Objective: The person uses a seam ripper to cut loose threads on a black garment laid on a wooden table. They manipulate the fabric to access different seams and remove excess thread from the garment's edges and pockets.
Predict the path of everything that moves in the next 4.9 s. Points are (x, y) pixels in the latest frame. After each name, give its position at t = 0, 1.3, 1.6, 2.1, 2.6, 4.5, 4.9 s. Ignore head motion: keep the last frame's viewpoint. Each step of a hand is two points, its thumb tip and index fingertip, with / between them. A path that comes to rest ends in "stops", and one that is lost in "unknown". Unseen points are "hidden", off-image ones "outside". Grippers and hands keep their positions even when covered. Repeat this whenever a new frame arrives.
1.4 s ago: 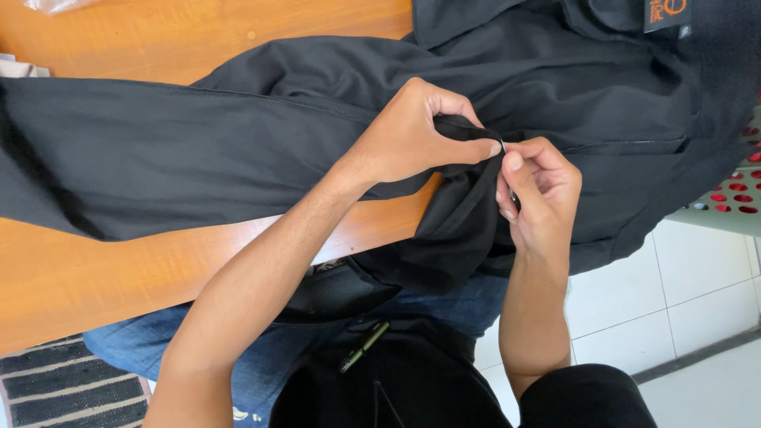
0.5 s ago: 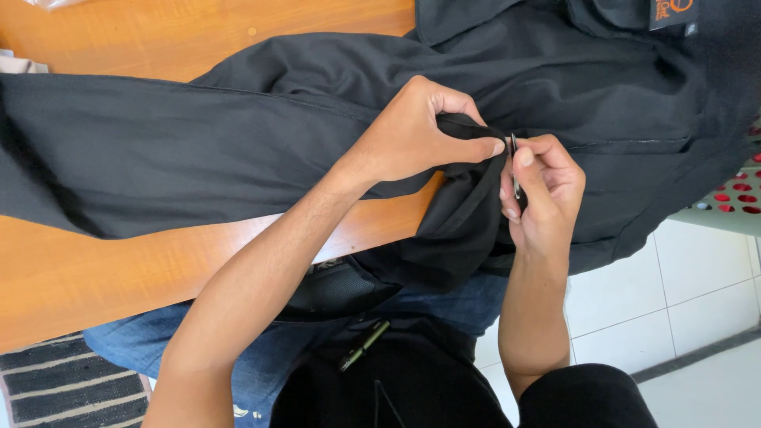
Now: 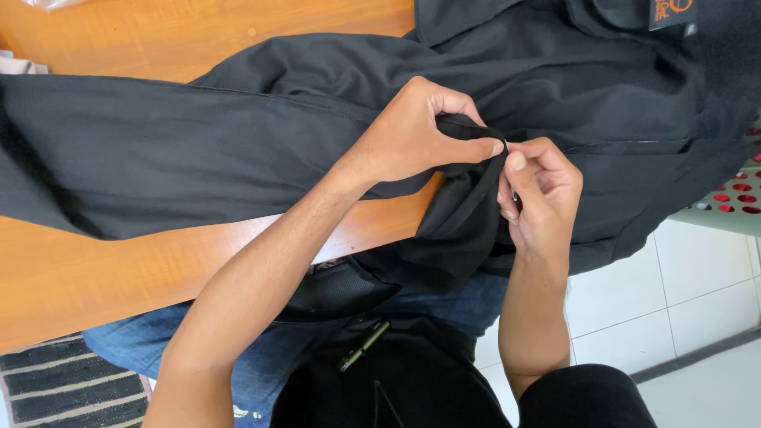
black trousers: (482, 101) (484, 100) (484, 101) (483, 102) (482, 102) (473, 89) (470, 112)
thread snips: (512, 178) (515, 184) (513, 185) (514, 185) (517, 171) (605, 76) (612, 100)
right hand: (515, 154)/(503, 157) (517, 149)/(503, 154) (513, 150)/(501, 152) (514, 150)/(502, 152) (523, 149)/(508, 144) (567, 91)/(577, 98) (579, 120)/(588, 116)

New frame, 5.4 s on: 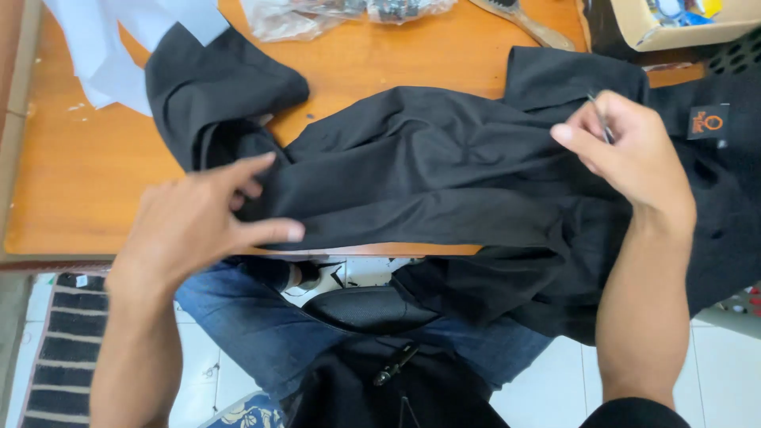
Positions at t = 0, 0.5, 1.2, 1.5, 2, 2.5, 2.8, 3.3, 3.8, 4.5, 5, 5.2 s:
black trousers: (499, 178) (485, 174) (485, 171) (478, 177) (467, 182) (446, 200) (450, 182) (447, 167) (447, 171) (450, 185) stops
thread snips: (602, 120) (545, 94) (588, 80) (487, 58) (444, 65) (412, 54) (412, 54) (445, 47) (437, 36) (388, 100) (374, 106) (372, 106)
left hand: (299, 229)/(260, 153) (122, 53)/(105, 1) outside (81, 163)/(92, 162) (287, 173)/(280, 166) (292, 105)/(290, 101) (337, 74)/(331, 66) (346, 90)/(344, 81) (340, 85)/(342, 87) (360, 113)/(353, 100) (365, 115)/(357, 103) (366, 115)/(356, 105)
right hand: (554, 138)/(605, 144) (511, 119)/(537, 110) (544, 109)/(589, 99) (472, 67)/(497, 75) (444, 74)/(446, 58) (339, 131)/(342, 103) (386, 77)/(396, 92) (449, 48)/(460, 35) (445, 42)/(451, 36) (388, 134)/(386, 95) (376, 134)/(378, 106) (375, 133)/(376, 107)

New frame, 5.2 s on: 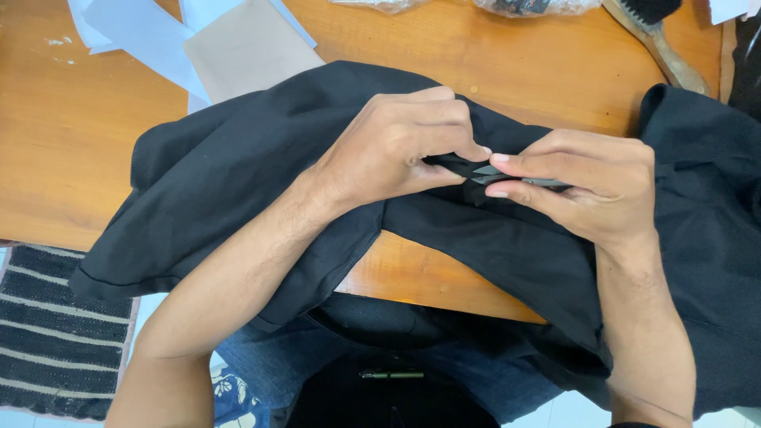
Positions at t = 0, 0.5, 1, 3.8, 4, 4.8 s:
black trousers: (517, 232) (514, 233) (514, 233) (565, 194) (530, 185) (519, 184)
thread snips: (514, 177) (513, 176) (504, 175) outside outside outside
left hand: (477, 164)/(479, 158) (477, 165)/(475, 158) (477, 167)/(478, 156) outside (520, 152)/(540, 160) (405, 407)/(394, 402)
right hand: (485, 193)/(501, 163) (484, 189)/(499, 164) (482, 186)/(497, 168) (749, 59)/outside (713, 64)/outside (703, 60)/outside

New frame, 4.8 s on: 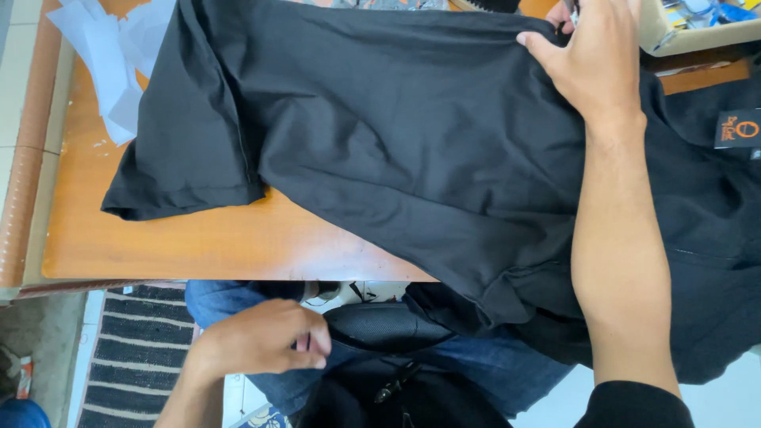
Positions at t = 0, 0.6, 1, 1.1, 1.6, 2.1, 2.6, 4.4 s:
thread snips: (574, 12) (582, 12) (584, 18) (583, 17) (582, 23) (586, 13) (592, 4) hidden
left hand: (332, 346)/(328, 347) (380, 176)/(386, 163) (375, 172)/(379, 176) (376, 166)/(377, 175) (400, 364)/(411, 354) (484, 127)/(481, 117) (464, 254)/(444, 268) (439, 9)/outside
right hand: (525, 29)/(566, 28) (526, 29)/(567, 22) (528, 34)/(568, 25) (528, 34)/(569, 25) (530, 35)/(568, 29) (534, 28)/(572, 31) (542, 27)/(579, 23) outside

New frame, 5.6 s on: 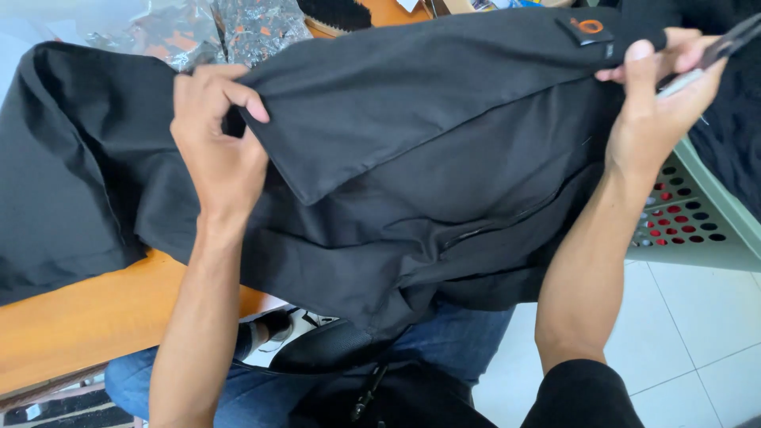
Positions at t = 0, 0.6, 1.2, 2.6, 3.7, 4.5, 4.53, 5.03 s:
black trousers: (369, 190) (337, 220) (336, 212) (343, 213) (346, 211) (346, 215) (347, 215) (342, 203)
thread snips: (704, 62) (601, 149) (597, 157) (538, 209) (580, 126) (570, 150) (571, 150) (609, 91)
left hand: (252, 104)/(262, 120) (263, 211)/(263, 219) (333, 245)/(342, 222) (445, 214)/(444, 214) (370, 221)/(378, 217) (466, 163)/(461, 164) (466, 164)/(461, 166) (421, 168)/(434, 159)
right hand: (642, 44)/(676, 63) (554, 139)/(590, 155) (551, 141)/(581, 162) (480, 212)/(522, 216) (524, 128)/(565, 130) (531, 145)/(558, 150) (531, 144)/(559, 150) (561, 101)/(593, 95)

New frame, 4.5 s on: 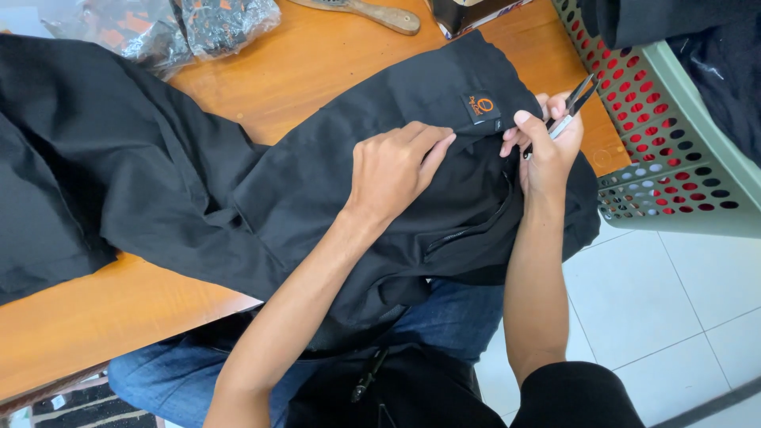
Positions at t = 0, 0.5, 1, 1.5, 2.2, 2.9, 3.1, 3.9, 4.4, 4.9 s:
black trousers: (327, 202) (315, 191) (310, 189) (307, 203) (298, 185) (325, 203) (326, 200) (328, 202) (296, 218) (264, 215)
thread snips: (566, 117) (604, 46) (592, 37) (575, 77) (569, 41) outside (649, 28) (655, 105) (563, 85) (615, 129)
left hand: (446, 140)/(443, 143) (399, 148)/(412, 137) (398, 162)/(399, 164) (263, 147)/(254, 143) (152, 52)/(158, 95) (423, 42)/(401, 14) (417, 19)/(397, 23) (432, 9)/outside (329, 128)/(298, 55) (205, 181)/(181, 181)
right hand: (522, 112)/(553, 117) (551, 62)/(587, 52) (522, 68)/(579, 48) (531, 89)/(574, 101) unknown

